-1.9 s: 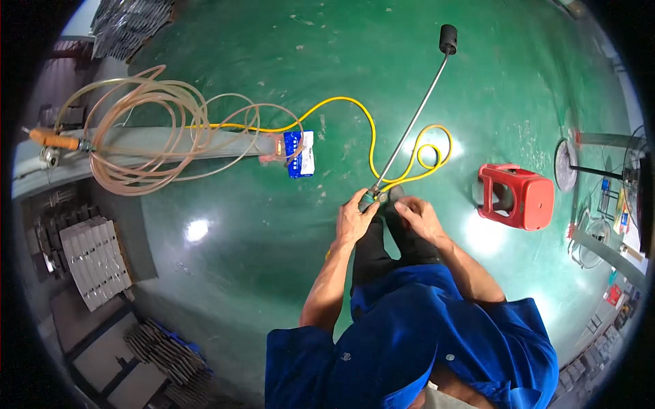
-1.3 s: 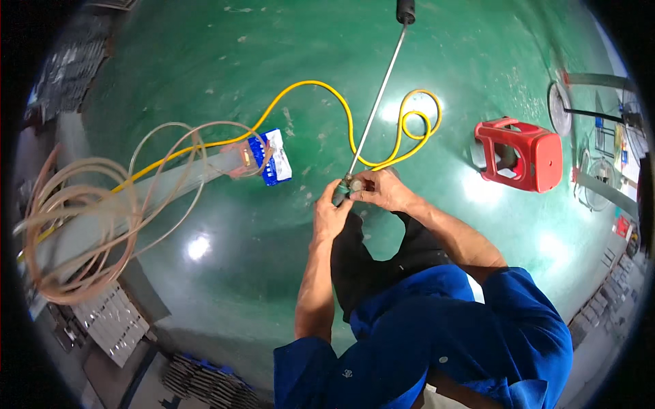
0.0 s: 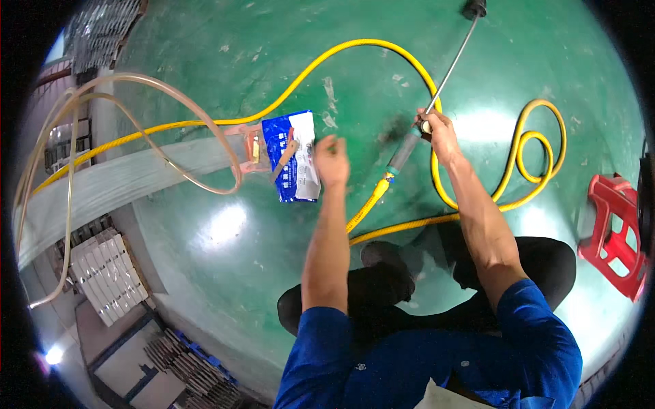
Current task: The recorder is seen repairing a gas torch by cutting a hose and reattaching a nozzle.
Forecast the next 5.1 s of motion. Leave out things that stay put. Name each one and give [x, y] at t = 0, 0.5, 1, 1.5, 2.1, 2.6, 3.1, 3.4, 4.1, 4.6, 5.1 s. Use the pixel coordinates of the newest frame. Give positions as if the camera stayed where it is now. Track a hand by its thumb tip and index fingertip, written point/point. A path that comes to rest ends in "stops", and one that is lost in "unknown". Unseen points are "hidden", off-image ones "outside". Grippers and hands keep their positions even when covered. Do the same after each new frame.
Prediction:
gas torch with teal handle: [410, 143] [411, 137] [356, 114] [356, 114] [356, 114] [356, 114] [375, 117] [417, 111] [452, 119] stops
yellow gas hose: [404, 226] [412, 221] [396, 233] [396, 233] [396, 233] [396, 233] [403, 232] [418, 227] [436, 222] [444, 216] [446, 215]
small red-handled screwdriver: hidden hidden [330, 121] [388, 130] [402, 129] [392, 132] [382, 135] stops
flat knife with wooden handle: [285, 160] [285, 160] [285, 160] [285, 160] [285, 176] [376, 121] [419, 148] [440, 178] [457, 198] [486, 179] [484, 174]
left hand: [341, 141]/[334, 137] [301, 133]/[295, 139] [325, 127]/[325, 124] [381, 135]/[383, 125] [312, 145]/[315, 141] [384, 128]/[377, 112] [355, 167]/[344, 149] [396, 164]/[403, 161] [436, 163]/[441, 157] [423, 151]/[437, 150] [428, 151]/[442, 150]
right hand: [425, 114]/[417, 113] [421, 122]/[417, 122] [411, 110]/[417, 104] [388, 136]/[392, 135] [401, 136]/[415, 142] [377, 113]/[386, 120] [431, 149]/[437, 147] [450, 177]/[457, 174] [476, 202]/[466, 204] [496, 196]/[491, 185] [494, 194]/[489, 181]

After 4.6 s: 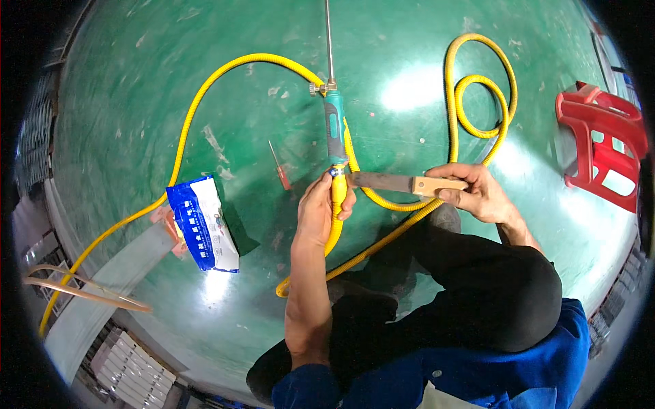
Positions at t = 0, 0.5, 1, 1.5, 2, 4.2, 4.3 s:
gas torch with teal handle: [334, 116] [339, 114] [355, 114] [366, 114] [370, 116] [378, 112] [378, 113]
yellow gas hose: [381, 243] [382, 241] [386, 240] [390, 238] [393, 236] [398, 235] [399, 234]
left hand: [325, 174]/[346, 161] [330, 172]/[352, 159] [350, 175]/[340, 162] [357, 176]/[348, 161] [361, 176]/[352, 161] [364, 162]/[364, 160] [364, 162]/[364, 160]

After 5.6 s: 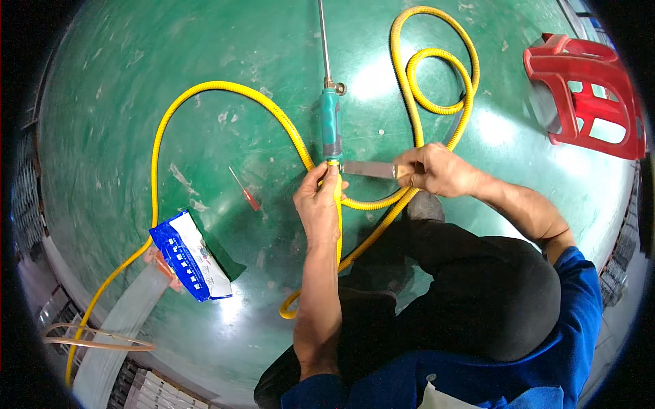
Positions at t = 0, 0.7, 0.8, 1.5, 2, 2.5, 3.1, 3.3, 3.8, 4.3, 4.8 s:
flat knife with wooden handle: [394, 171] [390, 174] [390, 173] [389, 173] [394, 176] [388, 167] [391, 172] [390, 176] [384, 147] [400, 177] [396, 172]
left hand: [333, 167]/[332, 164] [358, 162]/[335, 161] [356, 161]/[334, 160] [325, 168]/[324, 162] [327, 169]/[325, 163] [323, 168]/[322, 163] [321, 169]/[322, 163] stops
right hand: [402, 179]/[395, 173] [409, 187]/[396, 168] [406, 189]/[395, 167] [413, 187]/[408, 164] [416, 183]/[406, 174] [415, 174]/[406, 156] [407, 181]/[396, 169] [406, 184]/[400, 188] [409, 155]/[398, 162] [432, 190]/[417, 175] [421, 178]/[413, 172]

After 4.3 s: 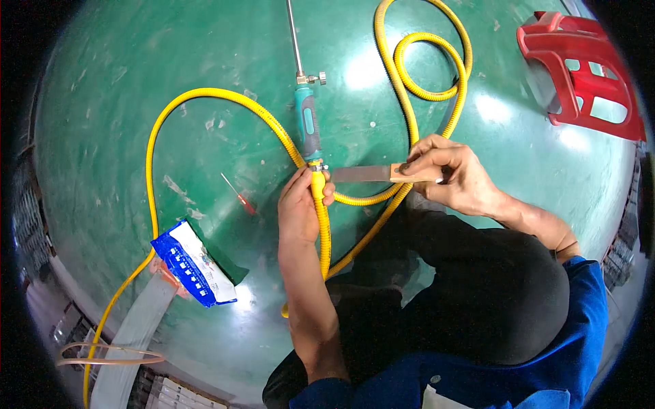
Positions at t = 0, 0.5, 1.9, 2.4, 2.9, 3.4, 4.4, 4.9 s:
flat knife with wooden handle: [391, 173] [386, 168] [391, 170] [392, 168] [394, 157] [393, 163] [384, 163] [388, 155]
left hand: [305, 171]/[319, 165] [305, 171]/[317, 165] [322, 168]/[324, 161] [323, 167]/[325, 161] [316, 168]/[322, 162] [310, 169]/[320, 163] stops
right hand: [426, 183]/[408, 169] [414, 172]/[405, 166] [407, 178]/[410, 184] [404, 182]/[404, 178] [410, 174]/[402, 152] [413, 176]/[402, 150] [411, 174]/[393, 156] [416, 168]/[398, 143]

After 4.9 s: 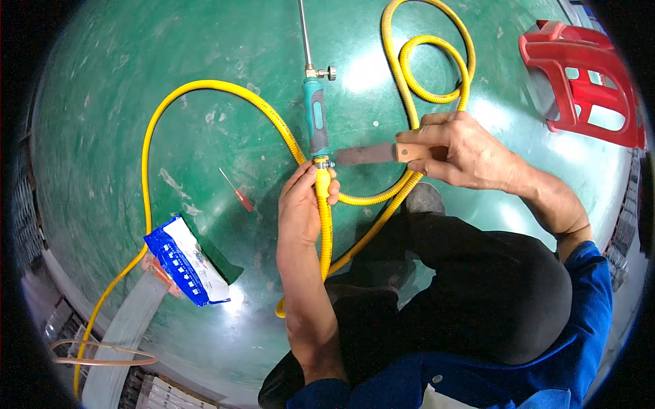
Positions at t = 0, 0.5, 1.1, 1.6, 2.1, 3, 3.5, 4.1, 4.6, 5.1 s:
flat knife with wooden handle: [395, 152] [393, 157] [390, 157] [385, 166] [393, 161] [391, 161] [392, 167] [386, 165] [388, 163] [388, 174]
right hand: [423, 166]/[405, 141] [422, 167]/[401, 145] [412, 167]/[406, 157] [418, 179]/[398, 156] [399, 163]/[404, 168] [403, 166]/[401, 158] [406, 174]/[398, 163] [411, 182]/[394, 157] [404, 173]/[398, 160] [396, 173]/[397, 184]

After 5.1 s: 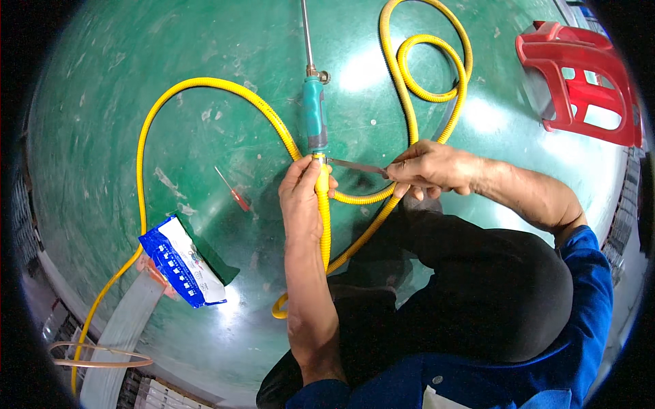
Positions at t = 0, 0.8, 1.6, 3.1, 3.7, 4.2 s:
flat knife with wooden handle: [387, 173] [386, 175] [398, 133] [385, 168] [387, 166] [388, 161]
left hand: [315, 161]/[319, 158] [313, 160]/[318, 158] [300, 159]/[322, 154] [317, 161]/[320, 158] stops
right hand: [395, 172]/[395, 182] [381, 188]/[389, 188] [413, 143]/[398, 125] [399, 183]/[379, 165] [401, 177]/[386, 157] [404, 173]/[389, 153]

